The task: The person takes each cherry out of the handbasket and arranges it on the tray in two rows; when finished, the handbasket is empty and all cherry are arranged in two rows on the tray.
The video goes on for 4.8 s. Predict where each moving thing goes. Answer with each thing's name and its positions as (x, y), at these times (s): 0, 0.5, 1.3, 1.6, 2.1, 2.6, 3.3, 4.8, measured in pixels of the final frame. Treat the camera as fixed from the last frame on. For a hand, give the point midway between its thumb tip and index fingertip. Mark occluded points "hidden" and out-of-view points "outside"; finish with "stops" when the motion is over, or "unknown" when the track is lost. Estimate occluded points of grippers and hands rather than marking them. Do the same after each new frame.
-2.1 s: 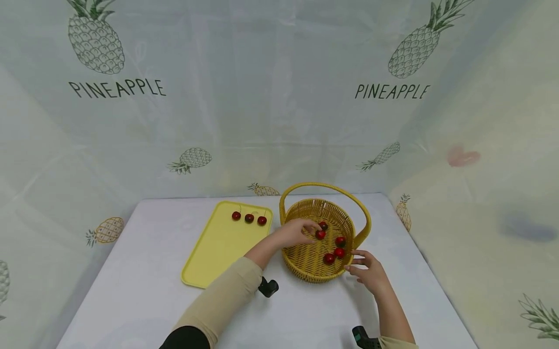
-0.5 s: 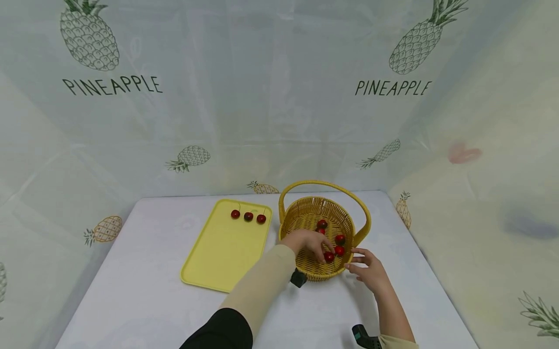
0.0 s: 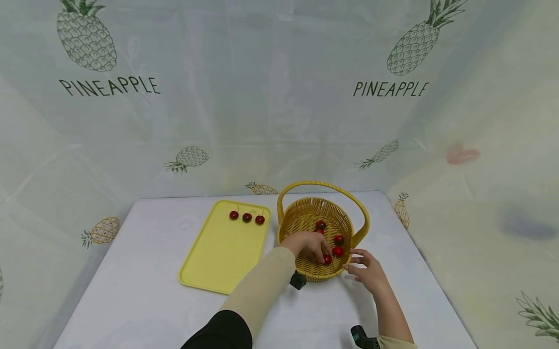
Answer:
red cherry: (327, 259) (325, 254) (309, 242) (295, 240) (269, 237) (244, 232) (223, 223) (220, 213)
left hand: (330, 263) (329, 259) (314, 248) (301, 245) (275, 240) (249, 236) (225, 225) (219, 214)

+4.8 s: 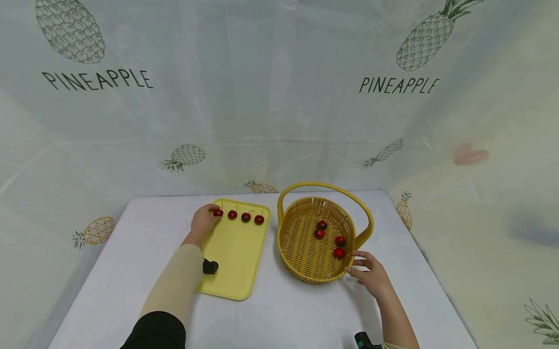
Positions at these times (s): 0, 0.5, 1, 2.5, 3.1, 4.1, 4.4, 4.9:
left hand: (218, 214) (218, 214) (218, 214) (216, 213) (234, 214) (296, 230) (311, 231) (322, 230)

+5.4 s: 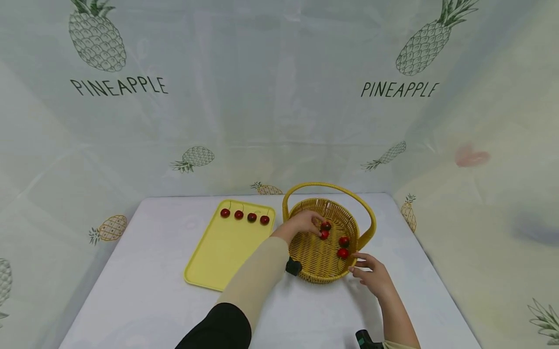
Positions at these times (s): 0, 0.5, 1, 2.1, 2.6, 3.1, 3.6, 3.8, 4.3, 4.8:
red cherry: (324, 235) (323, 234) (324, 234) (322, 236) (312, 235) (290, 235) (267, 234) (263, 236) (258, 238) (258, 237)
left hand: (326, 231) (329, 239) (331, 241) (328, 243) (318, 244) (298, 242) (272, 237) (266, 239) (260, 241) (259, 240)

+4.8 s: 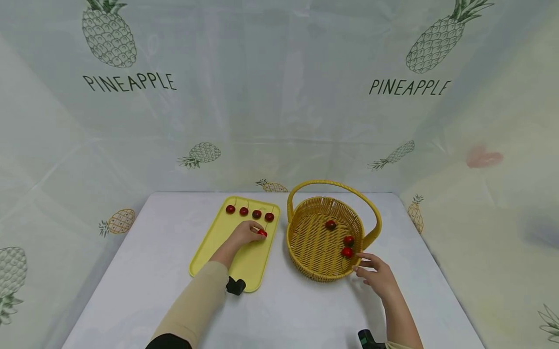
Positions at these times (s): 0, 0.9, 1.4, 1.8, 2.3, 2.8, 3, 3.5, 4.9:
left hand: (264, 236) (266, 235) (266, 235) (269, 237) (267, 236) (267, 236) (267, 236) (274, 229) (334, 227)

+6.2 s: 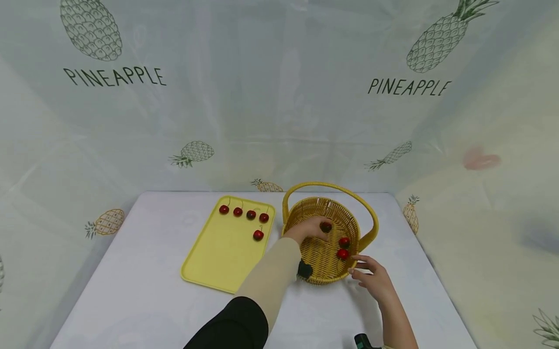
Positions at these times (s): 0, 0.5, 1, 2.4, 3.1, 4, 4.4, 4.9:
dark red cherry: (326, 227) (327, 234) (327, 226) (297, 234) (271, 239) (245, 234) stops
left hand: (334, 235) (334, 239) (334, 232) (306, 237) (276, 243) (247, 238) stops

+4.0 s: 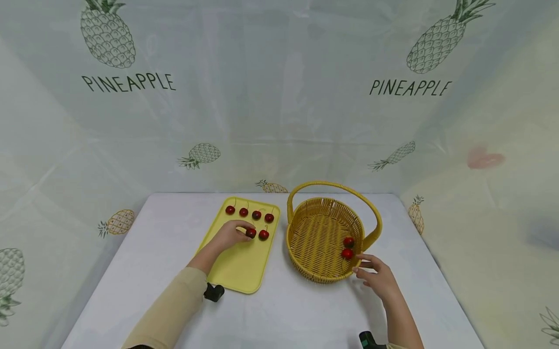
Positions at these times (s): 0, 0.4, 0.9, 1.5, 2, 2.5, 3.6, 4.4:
left hand: (253, 237) (252, 235) (253, 234) (253, 235) (253, 235) (254, 235) (272, 227) (323, 232)

